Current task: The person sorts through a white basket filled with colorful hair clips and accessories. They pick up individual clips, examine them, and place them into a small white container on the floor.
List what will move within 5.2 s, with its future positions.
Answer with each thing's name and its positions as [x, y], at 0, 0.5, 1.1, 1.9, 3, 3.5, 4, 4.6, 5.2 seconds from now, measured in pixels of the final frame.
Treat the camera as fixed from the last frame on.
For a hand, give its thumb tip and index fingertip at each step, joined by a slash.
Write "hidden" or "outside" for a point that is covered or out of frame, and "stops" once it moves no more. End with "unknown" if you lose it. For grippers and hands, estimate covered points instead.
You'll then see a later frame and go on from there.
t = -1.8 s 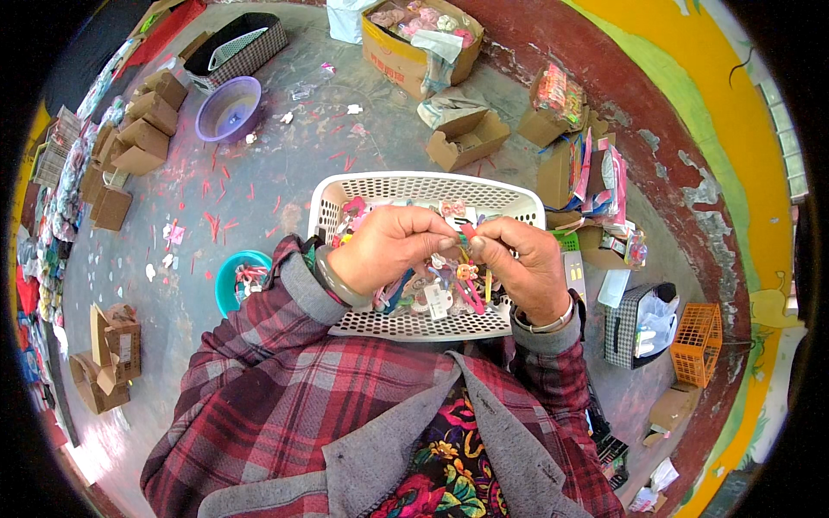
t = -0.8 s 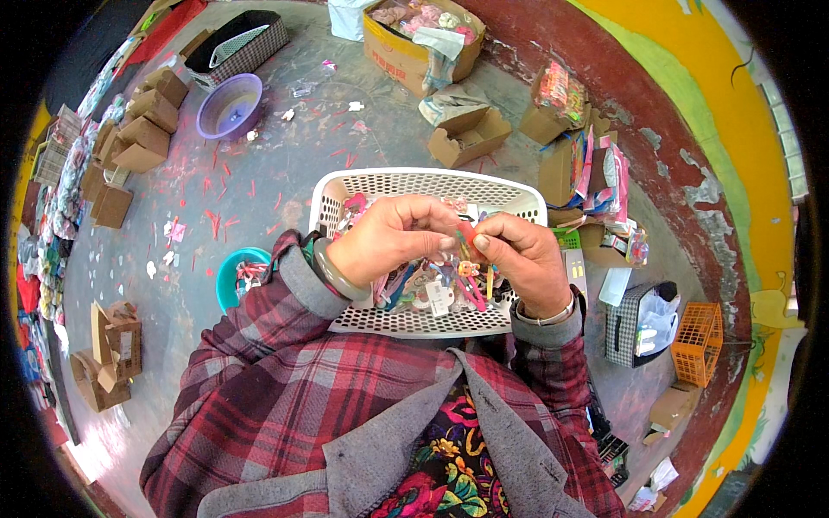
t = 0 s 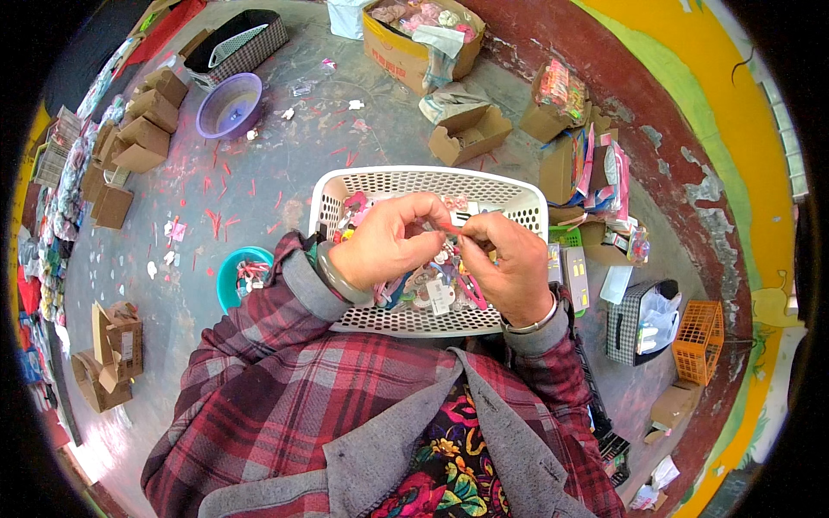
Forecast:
small red strip: [452, 231] [472, 227] [468, 232] [472, 245] [495, 243] [496, 243] [496, 238] [492, 235] [485, 224]
left hand: [439, 241]/[450, 231] [444, 240]/[455, 226] [445, 237]/[460, 229] [445, 253]/[464, 244] [444, 240]/[460, 237] [447, 235]/[461, 235] [455, 258]/[475, 202] [451, 255]/[479, 203] [453, 261]/[471, 213]
right hand: [464, 242]/[469, 233] [471, 239]/[479, 236] [473, 241]/[477, 240] [476, 253]/[480, 249] [487, 247]/[483, 256] [483, 248]/[484, 254] [468, 240]/[474, 258] [463, 235]/[471, 263] [478, 233]/[483, 239]

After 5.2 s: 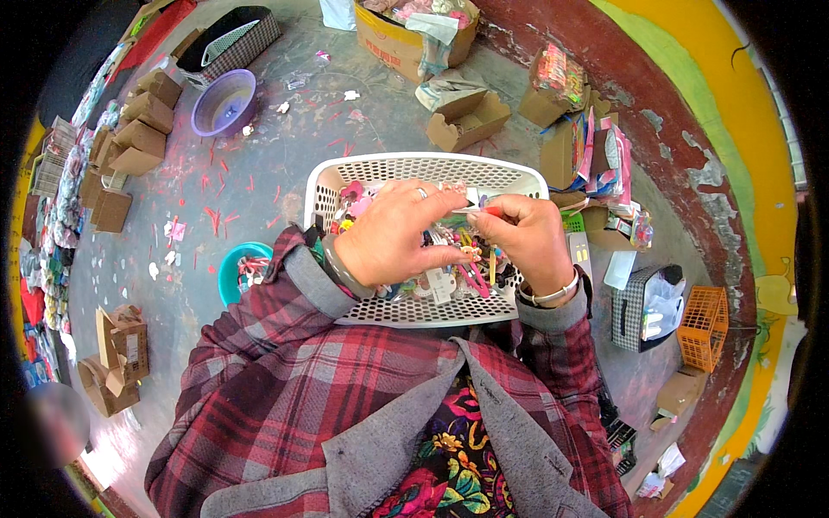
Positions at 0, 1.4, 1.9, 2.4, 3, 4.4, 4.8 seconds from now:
small red strip: [484, 210] [391, 148] [391, 147] [387, 148] [393, 148] [395, 149] [371, 134]
left hand: [453, 249]/[470, 198] [378, 158]/[394, 143] [377, 158]/[394, 142] [374, 159]/[388, 144] [375, 159]/[391, 143] [374, 160]/[391, 142] [360, 146]/[381, 131]
right hand: [478, 219]/[483, 225] [488, 269]/[487, 265] [478, 259]/[470, 237] [459, 241]/[459, 237] [420, 236]/[423, 227] [403, 239]/[407, 225] [411, 231]/[416, 223]

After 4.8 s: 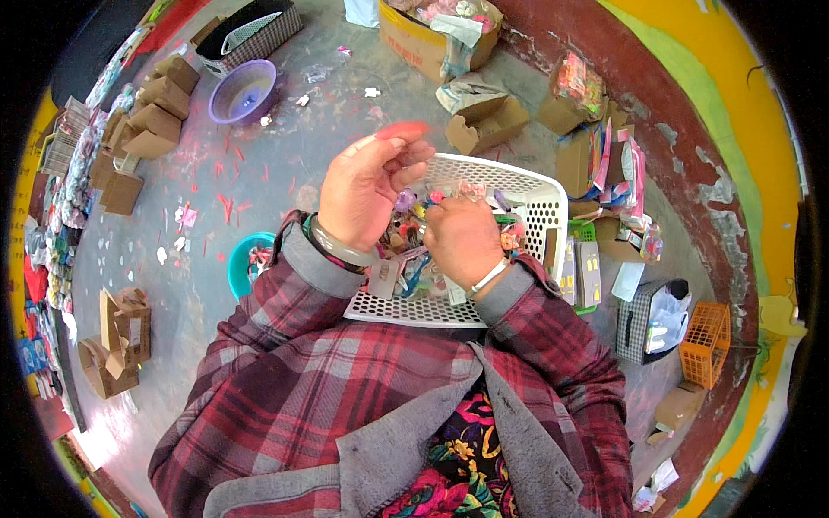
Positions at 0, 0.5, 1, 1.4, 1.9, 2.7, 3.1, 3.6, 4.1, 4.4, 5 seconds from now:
small red strip: [403, 131] [410, 135] [450, 184] [454, 187] [464, 200] [466, 192] [467, 192] [470, 193] [462, 172] [467, 176] [469, 181]
bundle of dark hair ties: [421, 225] [473, 211] [501, 188] [484, 196] [487, 211] [471, 212] [462, 220] [455, 229] [453, 204] [465, 207] [467, 203]
left hand: [391, 142]/[413, 129] [400, 147]/[420, 138] [446, 193]/[460, 194] [452, 197]/[464, 196] [457, 207]/[469, 206] [458, 194]/[475, 196] [455, 194]/[475, 202] [455, 196]/[473, 209] [450, 169]/[473, 175] [462, 190]/[474, 181] [454, 186]/[475, 183]
right hand: [432, 230]/[437, 223] [482, 213]/[476, 205] [507, 194]/[507, 178] [491, 204]/[492, 193] [498, 220]/[497, 209] [491, 205]/[492, 192] [485, 205]/[481, 194] [468, 211]/[468, 203] [472, 205]/[473, 196] [481, 203]/[478, 202] [485, 200]/[482, 200]

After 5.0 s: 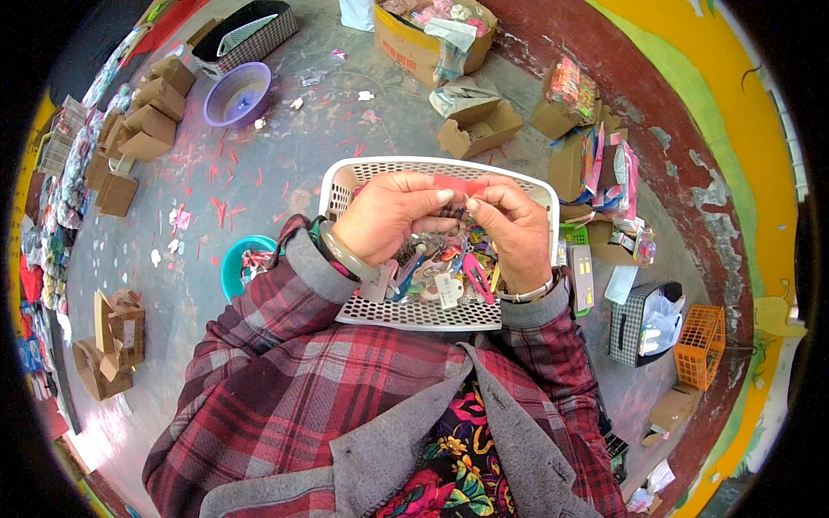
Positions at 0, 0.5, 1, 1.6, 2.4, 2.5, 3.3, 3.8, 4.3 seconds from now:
bundle of dark hair ties: [453, 207] [456, 211] [454, 209] [454, 210] [464, 223] [469, 226] [459, 225] stops
left hand: [444, 190]/[464, 187] [444, 190]/[462, 187] [440, 186]/[461, 184] [444, 194]/[466, 188] [448, 205]/[466, 194] [448, 206]/[466, 194] [443, 218]/[468, 204] stops
right hand: [474, 204]/[471, 204] [485, 199]/[472, 197] [484, 198]/[474, 200] [484, 199]/[470, 198] [475, 217]/[478, 199] [471, 216]/[475, 197] [461, 216]/[469, 196] stops

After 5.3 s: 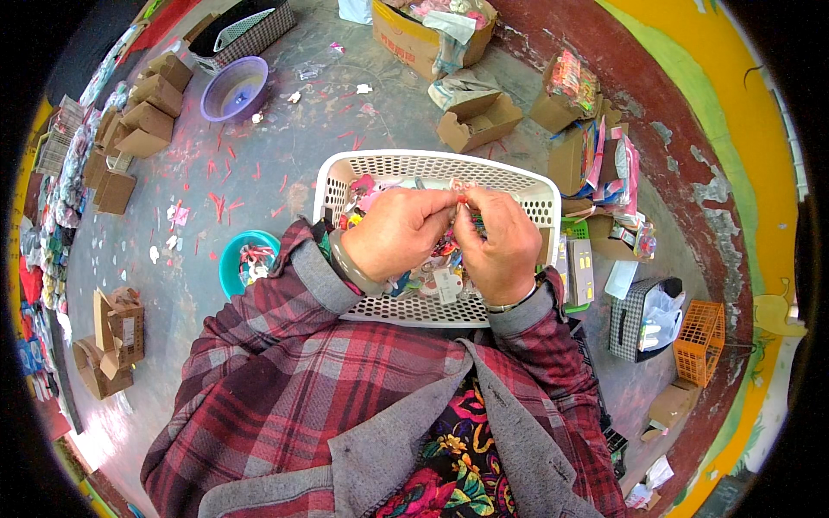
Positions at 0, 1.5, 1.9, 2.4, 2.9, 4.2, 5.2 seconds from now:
small red strip: [461, 197] [595, 257] hidden hidden hidden hidden hidden
bundle of dark hair ties: [466, 220] [441, 207] [442, 207] [444, 209] [444, 209] [453, 210] [455, 226]
left hand: [450, 215]/[461, 203] [433, 193]/[447, 185] [430, 191]/[446, 185] [433, 192]/[447, 187] [432, 193]/[446, 188] [443, 183]/[462, 182] [442, 198]/[462, 200]
right hand: [465, 209]/[469, 195] [602, 257]/[600, 254] [558, 294]/[557, 292] [540, 312]/[543, 298] [568, 296]/[553, 296] [474, 215]/[472, 191] [479, 216]/[471, 205]

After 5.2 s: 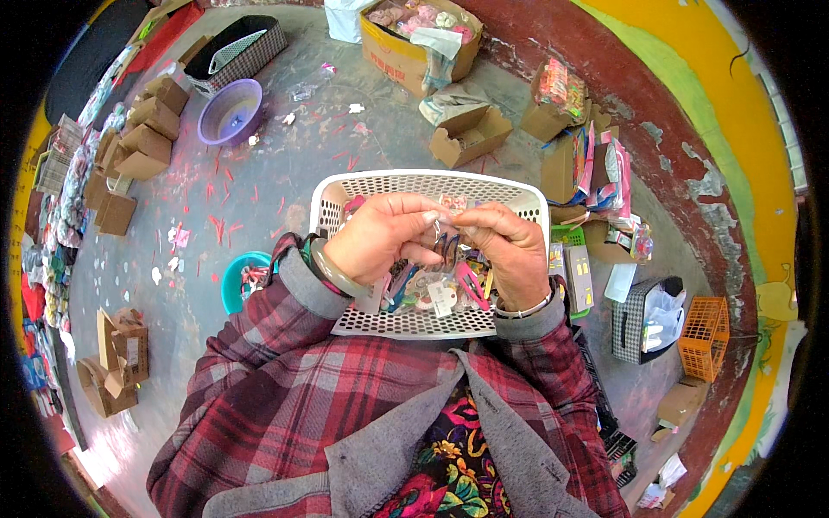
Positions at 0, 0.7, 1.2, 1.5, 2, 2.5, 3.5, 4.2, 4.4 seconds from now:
bundle of dark hair ties: [444, 241] [447, 239] [447, 232] [449, 241] [452, 244] [449, 243] [471, 242] [561, 278] [551, 265]
left hand: [430, 215]/[450, 215] [436, 212]/[447, 220] [439, 215]/[451, 214] [443, 223]/[453, 224] [444, 226]/[453, 226] [447, 227]/[447, 233] [437, 232]/[443, 233] [428, 230]/[433, 232] [427, 229]/[433, 232]
right hand: [467, 231]/[459, 220] [465, 234]/[457, 227] [468, 222]/[461, 209] [461, 232]/[464, 233] [474, 226]/[468, 229] [468, 230]/[465, 232] [513, 243]/[504, 250] [578, 277]/[574, 278] [564, 260]/[561, 258]

